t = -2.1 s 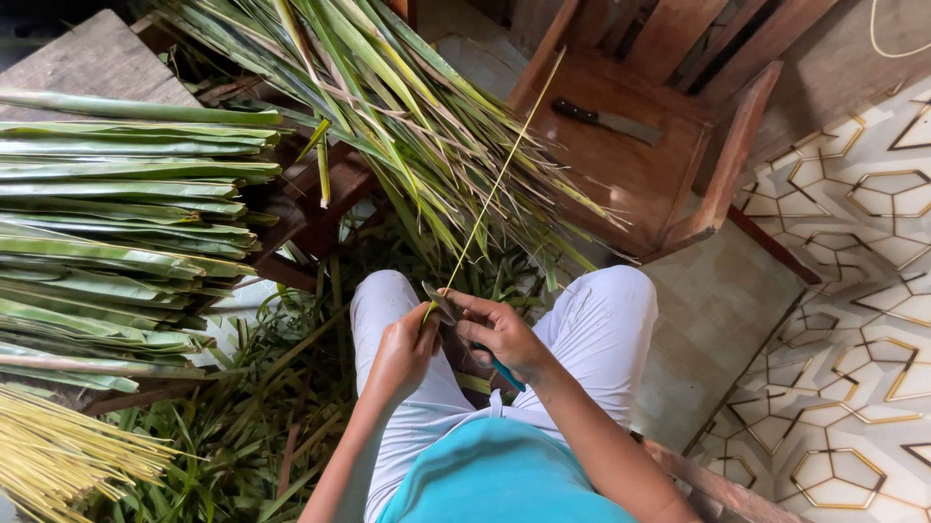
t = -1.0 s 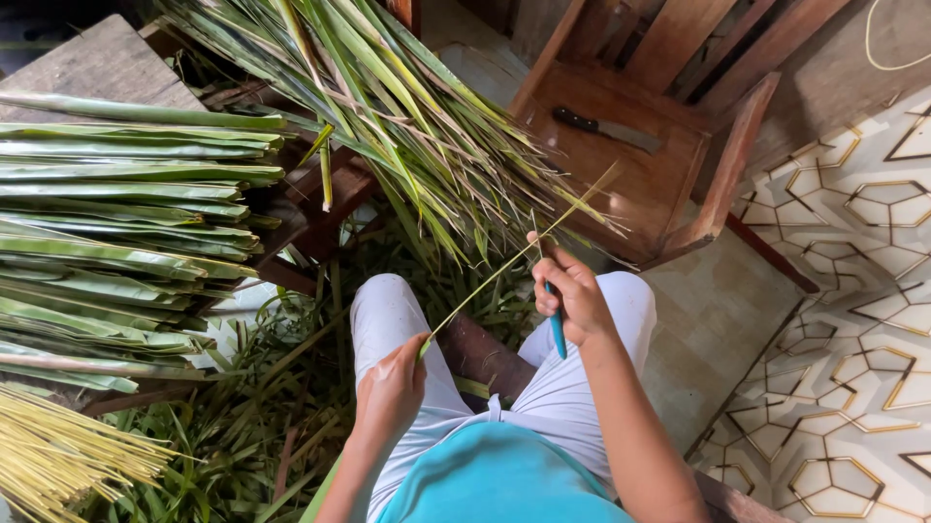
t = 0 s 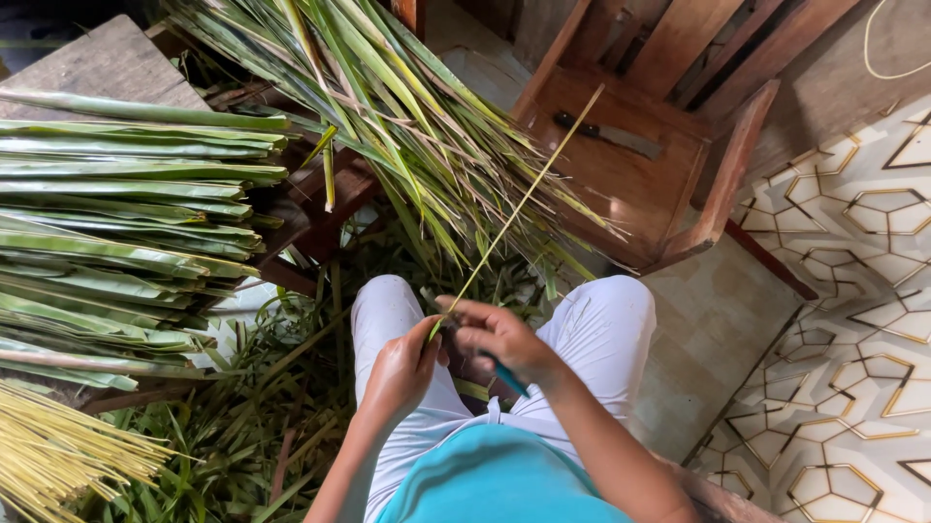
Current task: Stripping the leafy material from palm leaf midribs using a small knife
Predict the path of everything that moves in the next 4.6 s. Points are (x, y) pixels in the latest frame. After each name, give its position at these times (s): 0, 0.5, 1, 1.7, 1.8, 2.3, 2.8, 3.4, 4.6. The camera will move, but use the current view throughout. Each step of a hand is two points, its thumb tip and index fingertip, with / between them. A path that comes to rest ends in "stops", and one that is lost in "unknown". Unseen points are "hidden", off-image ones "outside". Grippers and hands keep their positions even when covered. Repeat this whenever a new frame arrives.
small knife with teal handle: (480, 353) (518, 316) (490, 346) (521, 316) (521, 315) (499, 333) (540, 292) (558, 286) (498, 339)
palm leaf with thin yellow midrib: (457, 301) (464, 313) (458, 307) (456, 318) (456, 317) (461, 301) (459, 310) (453, 314) (509, 251)
left hand: (437, 342)/(448, 324) (435, 357)/(449, 343) (433, 352)/(448, 337) (423, 358)/(436, 357) (423, 356)/(432, 361) (441, 337)/(450, 330) (430, 345)/(447, 319) (413, 361)/(430, 331) (460, 312)/(467, 322)
right hand: (463, 333)/(446, 301) (505, 292)/(489, 266) (473, 326)/(449, 300) (508, 295)/(486, 274) (510, 296)/(487, 274) (485, 304)/(471, 281) (534, 271)/(519, 251) (557, 264)/(539, 241) (485, 307)/(490, 312)

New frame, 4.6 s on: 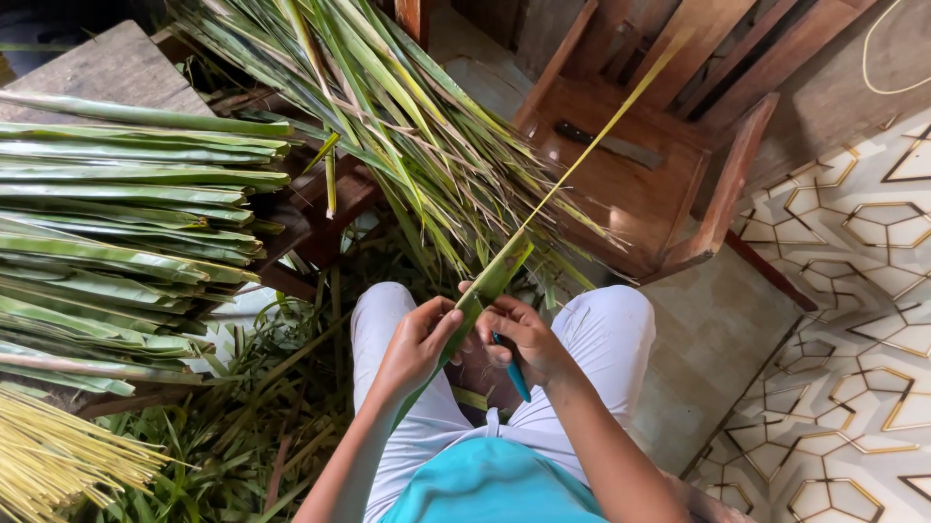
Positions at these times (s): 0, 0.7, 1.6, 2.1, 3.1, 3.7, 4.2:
small knife with teal handle: (498, 341) (489, 344) (517, 328) (538, 282) (516, 302) (542, 301) (511, 326)
palm leaf with thin yellow midrib: (509, 254) (536, 240) (511, 238) (507, 242) (503, 247) (502, 271) (500, 268)
left hand: (459, 314)/(467, 324) (449, 308)/(449, 327) (447, 320)/(458, 336) (464, 339)/(457, 309) (446, 336)/(454, 314) (427, 340)/(441, 300) (444, 340)/(455, 311)
right hand: (485, 310)/(490, 315) (475, 326)/(478, 337) (494, 298)/(490, 271) (526, 259)/(532, 226) (505, 277)/(500, 248) (531, 277)/(523, 251) (496, 300)/(485, 276)

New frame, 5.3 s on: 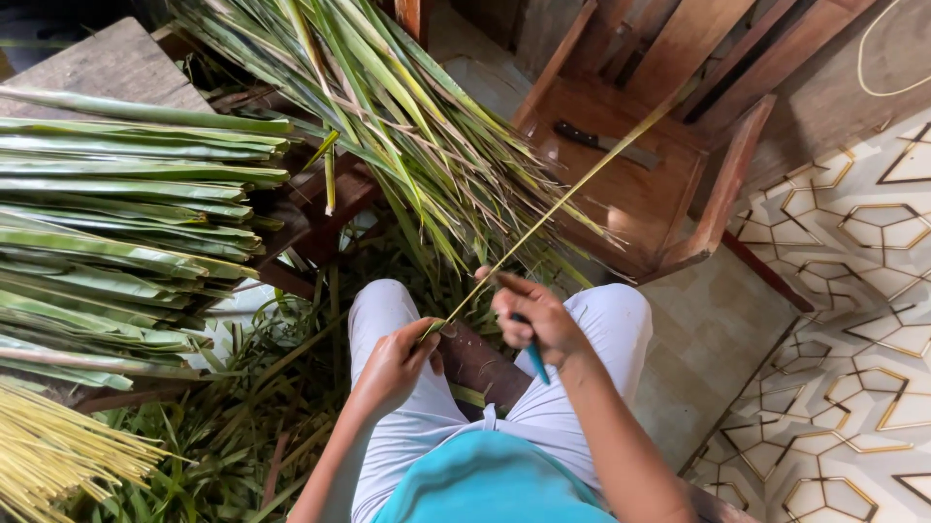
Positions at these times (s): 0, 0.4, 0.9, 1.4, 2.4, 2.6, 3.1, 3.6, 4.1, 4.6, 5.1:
small knife with teal handle: (518, 320) (502, 332) (548, 291) (517, 314) (502, 326) (513, 313) (496, 336) (484, 349) (476, 331) (512, 324) (550, 279)
palm leaf with thin yellow midrib: (500, 263) (506, 260) (497, 283) (498, 269) (529, 230) (494, 228) (509, 218) (525, 220) (522, 205) (519, 222) (518, 236)
left hand: (435, 340)/(450, 334) (433, 346)/(446, 325) (415, 361)/(430, 330) (417, 354)/(437, 325) (442, 348)/(436, 325) (439, 336)/(442, 337) (447, 325)/(460, 335) (450, 316)/(459, 329) (453, 310)/(464, 323) (449, 329)/(460, 350) (432, 333)/(439, 346)
right hand: (502, 293)/(486, 268) (486, 303)/(471, 275) (543, 271)/(525, 249) (504, 287)/(489, 268) (491, 296)/(477, 277) (504, 287)/(494, 267) (480, 308)/(479, 314) (462, 329)/(469, 337) (466, 324)/(465, 328) (492, 296)/(488, 270) (542, 254)/(546, 228)

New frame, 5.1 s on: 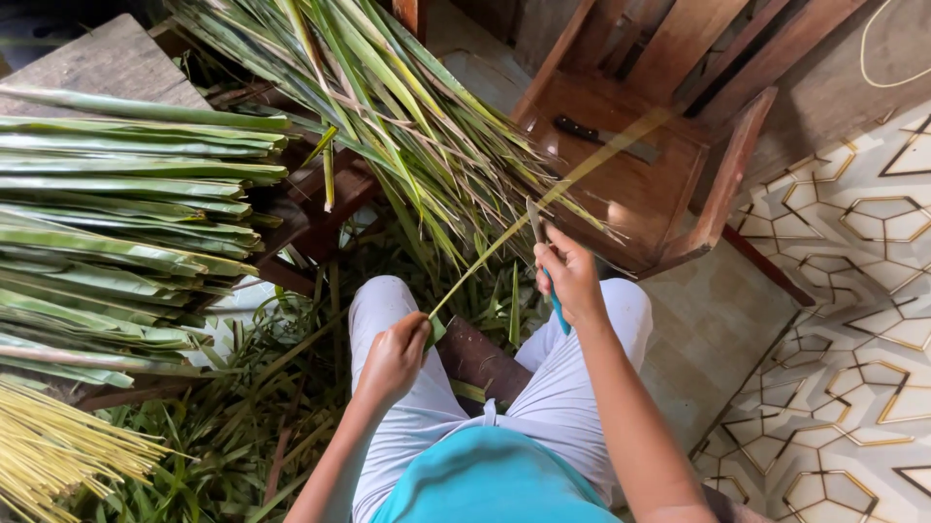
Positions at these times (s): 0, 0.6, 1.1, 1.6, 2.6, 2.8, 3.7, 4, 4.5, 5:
small knife with teal handle: (547, 272) (483, 323) (547, 280) (489, 329) (527, 285) (533, 284) (511, 312) (508, 316) (492, 317) (495, 315)
palm leaf with thin yellow midrib: (515, 228) (526, 201) (534, 229) (533, 192) (509, 239) (517, 230) (512, 204) (518, 224) (522, 183) (491, 193)
left hand: (428, 326)/(436, 339) (451, 305)/(461, 300) (434, 345)/(448, 344) (452, 313)/(453, 339) (415, 340)/(424, 302) (416, 339)/(416, 302) (431, 339)/(442, 350) (427, 341)/(444, 334) (444, 337)/(441, 306) (426, 332)/(437, 324)
right hand: (539, 247)/(543, 220) (469, 308)/(462, 282) (537, 254)/(522, 230) (475, 311)/(460, 286) (513, 263)/(505, 260) (523, 261)/(506, 232) (494, 279)/(479, 250) (489, 287)/(473, 264) (479, 286)/(465, 260) (485, 290)/(472, 268)

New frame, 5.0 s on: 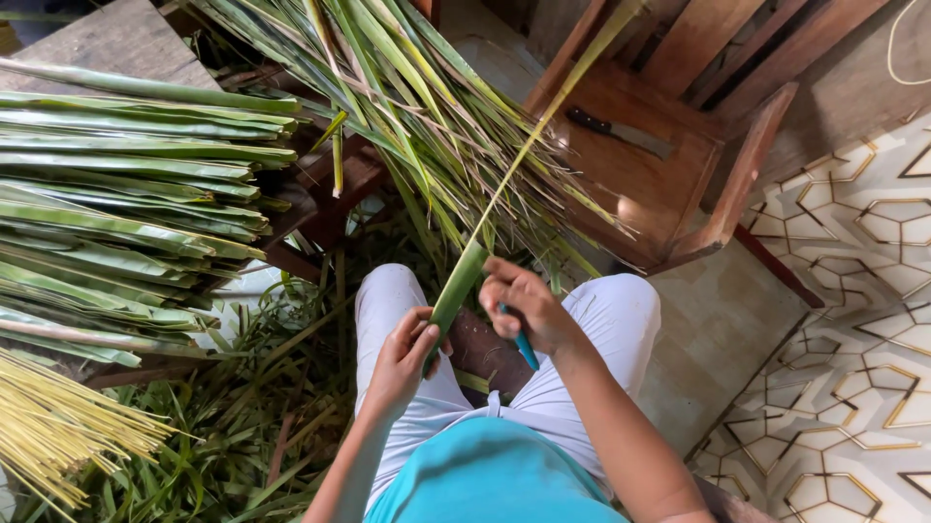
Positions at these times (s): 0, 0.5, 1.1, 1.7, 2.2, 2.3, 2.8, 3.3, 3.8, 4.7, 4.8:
small knife with teal handle: (503, 311) (477, 334) (486, 332) (516, 307) (512, 304) (491, 317) (522, 306) (490, 324) (512, 305) (493, 319) (479, 332)
palm leaf with thin yellow midrib: (502, 187) (525, 180) (529, 173) (537, 186) (508, 166) (517, 157) (544, 173) (538, 170) (529, 164) (544, 164) (543, 164)
left hand: (433, 327)/(444, 318) (441, 315)/(456, 324) (443, 313)/(432, 345) (449, 314)/(451, 345) (473, 325)/(460, 319) (473, 320)/(462, 307) (454, 338)/(454, 326) (451, 333)/(450, 309) (442, 326)/(448, 334) (432, 337)/(430, 319) (426, 331)/(429, 305)
right hand: (493, 286)/(481, 263) (455, 317)/(457, 326) (477, 327)/(458, 309) (497, 275)/(490, 271) (495, 278)/(491, 241) (476, 304)/(466, 265) (504, 274)/(492, 249) (475, 304)/(460, 281) (498, 272)/(488, 244) (477, 295)/(457, 267) (463, 316)/(441, 288)

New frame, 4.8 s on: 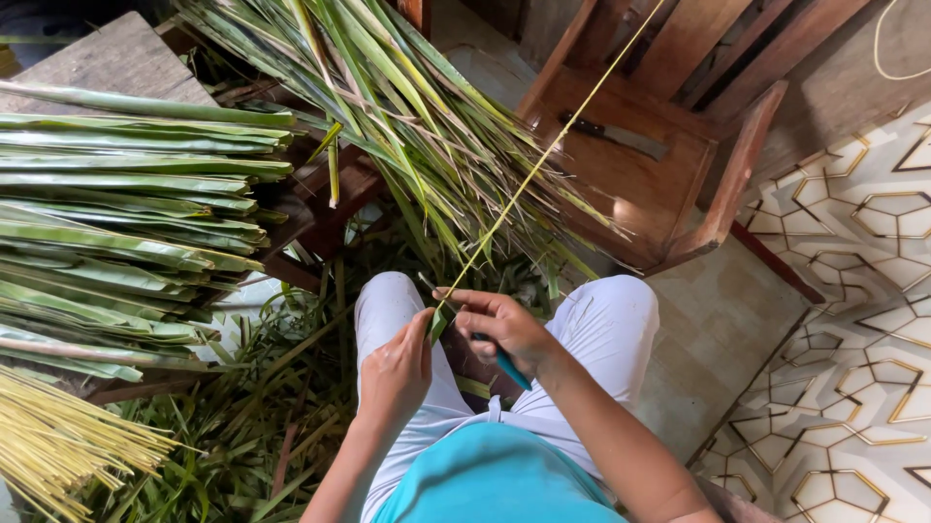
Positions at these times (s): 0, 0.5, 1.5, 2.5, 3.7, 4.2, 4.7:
small knife with teal handle: (477, 336) (538, 284) (508, 304) (485, 327) (485, 302) (540, 267) (479, 302)
palm leaf with thin yellow midrib: (537, 167) (550, 193) (499, 196) (336, 368) (456, 299) (450, 323) (456, 296)
left hand: (424, 335)/(426, 310) (410, 356)/(409, 339) (443, 340)/(456, 332) (442, 300)/(444, 292) (451, 316)/(455, 308) (437, 348)/(441, 343) (450, 310)/(453, 305)
right hand: (460, 320)/(438, 292) (527, 253)/(509, 228) (491, 281)/(479, 253) (474, 302)/(463, 275) (477, 310)/(468, 283) (526, 250)/(520, 219) (469, 307)/(463, 277)

